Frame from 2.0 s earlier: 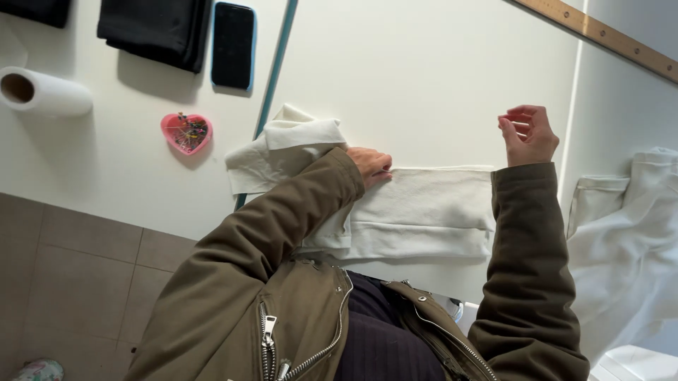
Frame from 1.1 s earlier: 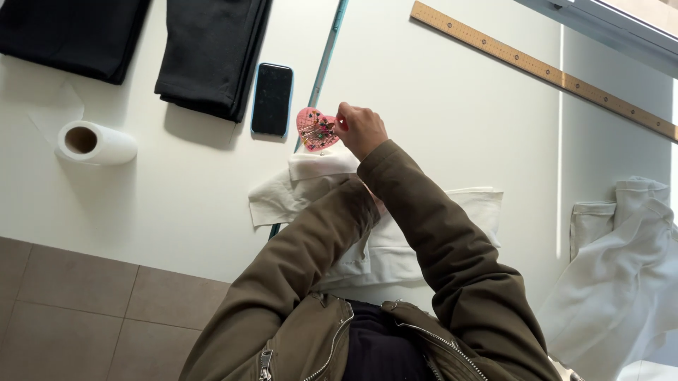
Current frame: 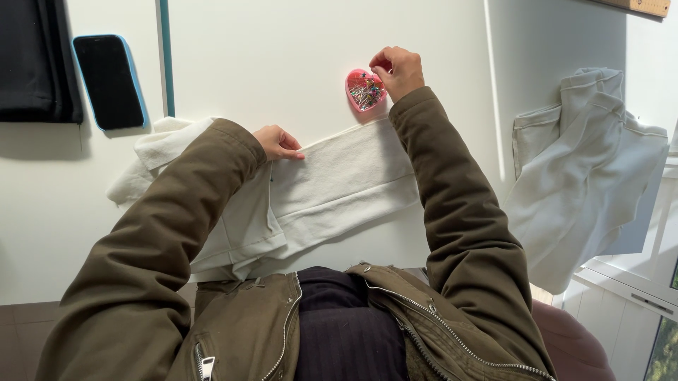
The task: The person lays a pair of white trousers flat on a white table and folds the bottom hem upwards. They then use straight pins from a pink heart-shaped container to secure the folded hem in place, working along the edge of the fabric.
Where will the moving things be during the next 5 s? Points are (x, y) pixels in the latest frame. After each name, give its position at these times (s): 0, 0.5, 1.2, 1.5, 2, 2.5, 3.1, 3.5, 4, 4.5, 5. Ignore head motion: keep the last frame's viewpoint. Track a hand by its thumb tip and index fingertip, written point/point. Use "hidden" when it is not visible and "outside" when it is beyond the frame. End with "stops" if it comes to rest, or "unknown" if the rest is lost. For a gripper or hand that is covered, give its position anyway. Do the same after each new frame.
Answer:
white trousers: (281, 196) (287, 196) (295, 194) (294, 195) (302, 201) (298, 199) (297, 200) (298, 201) (286, 184) (286, 180) (282, 191)
orange-headed straight pin: (373, 72) (359, 174) (343, 163) (326, 169) stops
left hand: (302, 160)/(300, 156) (315, 159)/(313, 152) (321, 148)/(317, 147) (319, 153)/(318, 147) (326, 160)/(326, 154) (320, 149)/(320, 146) (322, 157)/(321, 155) (324, 163)/(325, 160) (305, 216)/(315, 179) (285, 233)/(309, 192) (336, 270)/(372, 243)
right hand: (373, 69)/(371, 66) (366, 175)/(365, 172) (353, 174)/(355, 173) (330, 174)/(334, 174) (329, 174)/(334, 175) (329, 174)/(331, 175) (328, 177)/(330, 176) (331, 177)/(333, 175) (383, 176)/(390, 152) (425, 190)/(435, 168) (414, 161)/(422, 157)

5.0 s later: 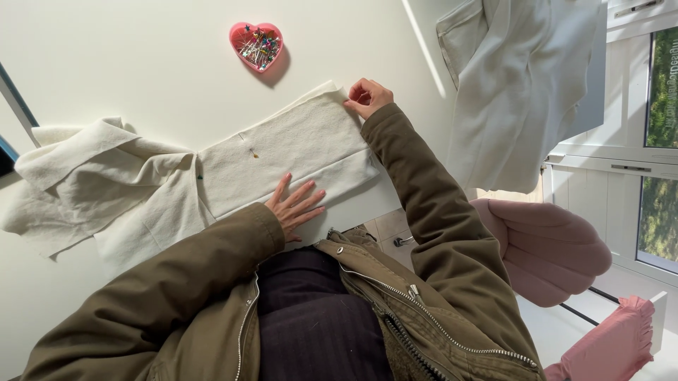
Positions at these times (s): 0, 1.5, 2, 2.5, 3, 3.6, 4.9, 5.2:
white trousers: (207, 185) (205, 177) (213, 176) (213, 177) (215, 179) (209, 184) (214, 188) (232, 187)
left hand: (301, 246)/(327, 207) (306, 117)/(314, 105) (317, 198)/(317, 146) (324, 194)/(320, 136) (347, 157)/(349, 116) (346, 158)/(346, 121) (291, 130)/(276, 116) (294, 120)/(286, 112)
right hand: (345, 105)/(352, 98) (368, 165)/(365, 156) (349, 108)/(350, 100) (344, 88)/(350, 86) (369, 147)/(378, 138) (329, 74)/(334, 68) (321, 126)/(322, 123) (310, 131)/(314, 133)

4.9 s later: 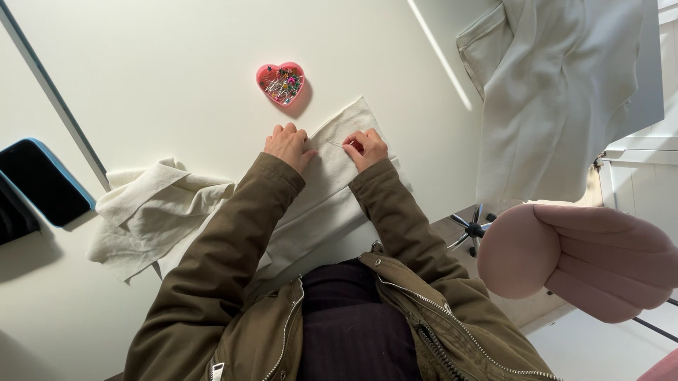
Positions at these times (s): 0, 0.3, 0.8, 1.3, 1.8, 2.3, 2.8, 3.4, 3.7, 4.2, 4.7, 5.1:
white trousers: (249, 212) (265, 209) (274, 218) (274, 217) (273, 219) (274, 218) (245, 203) (245, 203) (245, 203) (245, 203) (283, 204) (289, 201)
green-headed straight pin: (337, 144) (342, 155) (337, 155) (336, 158) (334, 158) (329, 158) hidden hidden hidden hidden hidden hidden
yellow-headed straight pin: hidden hidden hidden hidden hidden hidden hidden hidden hidden (313, 67) (367, 127) (368, 124)
left hand: (315, 153)/(301, 141) (318, 144)/(310, 136) (321, 143)/(319, 137) (314, 136)/(313, 132) (316, 142)/(318, 137) (320, 143)/(319, 136) (340, 185)/(338, 145) (342, 180)/(340, 145) (341, 180)/(334, 146) (335, 150)/(328, 116) (354, 114)/(349, 106) (353, 110)/(348, 96)
right hand: (344, 147)/(344, 144) (332, 153)/(337, 155) (329, 155)/(335, 157) (328, 156)/(334, 158) (328, 157)/(334, 157) (328, 156)/(333, 155) (346, 142)/(345, 120) (341, 98)/(350, 65) (282, 87)/(284, 75) (324, 69)/(327, 66) (372, 131)/(373, 131) (370, 131)/(373, 134)

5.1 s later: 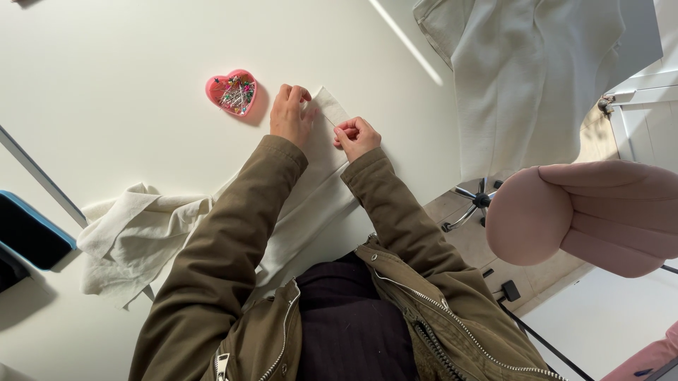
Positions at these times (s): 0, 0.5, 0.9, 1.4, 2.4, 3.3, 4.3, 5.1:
white trousers: (265, 212) (265, 213) (269, 214) (267, 218) (247, 232) (291, 167) (301, 185) (303, 192)
yellow-headed straight pin: (331, 122) (331, 123) (331, 125) (331, 126) (326, 5) stops
left hand: (314, 109)/(305, 95) (313, 106)/(305, 104) (319, 106)/(311, 108) (320, 109)/(311, 109) (268, 137)/(265, 111) (235, 230)/(199, 201) (272, 277)/(267, 249) (193, 223)/(194, 206)
right hand: (335, 127)/(340, 130) (337, 129)/(341, 132) (335, 131)/(339, 133) (335, 132)/(337, 133) (336, 154)/(339, 144) (328, 199)/(308, 162) (369, 210)/(344, 192) (324, 180)/(307, 158)

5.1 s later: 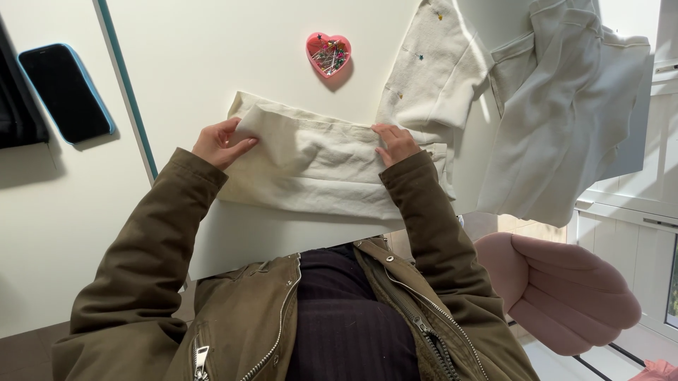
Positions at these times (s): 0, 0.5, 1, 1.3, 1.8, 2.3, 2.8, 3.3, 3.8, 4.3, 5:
white trousers: (371, 153) (362, 147) (362, 152) (364, 155) (365, 156) (350, 155) stops
left hand: (252, 146)/(254, 132) (242, 140)/(235, 120) (223, 151)/(227, 143) (238, 160)/(239, 154) (234, 162)/(227, 161) (234, 165)/(235, 158) (216, 140)/(209, 141) (232, 146)/(219, 146) (224, 126)/(214, 131) (225, 124)/(211, 130) (232, 206)/(220, 198)
right hand: (378, 156)/(373, 131) (362, 139)/(356, 128) (361, 143)/(361, 135) (361, 148)/(366, 131) (368, 146)/(370, 120) (368, 161)/(352, 140) (348, 181)/(358, 140) (348, 182)/(358, 141) (348, 182)/(358, 141) (338, 186)/(343, 139) (238, 157)/(220, 123)

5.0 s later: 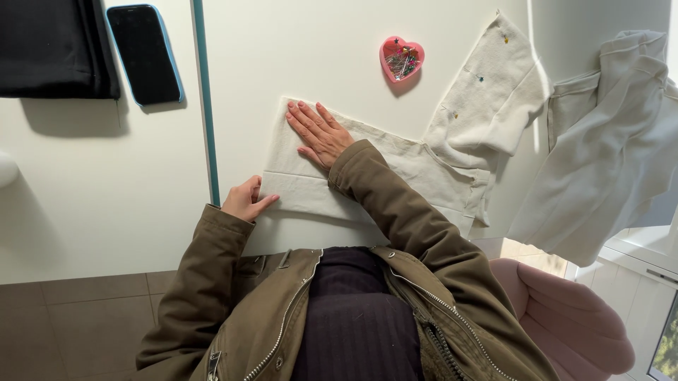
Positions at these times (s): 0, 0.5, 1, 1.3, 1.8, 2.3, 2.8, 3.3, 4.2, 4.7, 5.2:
white trousers: (408, 164) (408, 167) (408, 167) (408, 167) (408, 167) (411, 180) (410, 173) (415, 169) (406, 180) stops
silver straight pin: hidden hidden hidden hidden hidden hidden hidden (310, 136) (291, 155) (287, 160) (288, 164)
left hand: (278, 195)/(266, 184) (309, 190)/(305, 155) (333, 188)/(325, 136) (329, 190)/(318, 138) (302, 176)/(290, 137) (289, 148)/(281, 118) (289, 141)/(282, 133) (286, 133)/(283, 128) (285, 140)/(283, 139) (286, 151)/(285, 146) (287, 143)/(279, 146)
right hand: (297, 149)/(287, 113) (328, 175)/(325, 136) (391, 178)/(414, 147) (389, 178)/(412, 146) (388, 182)/(408, 151) (413, 179)/(420, 139) (402, 71)/(398, 72) (327, 123)/(331, 119) (293, 164)/(297, 165) (295, 164)/(301, 162) (291, 167)/(295, 167)

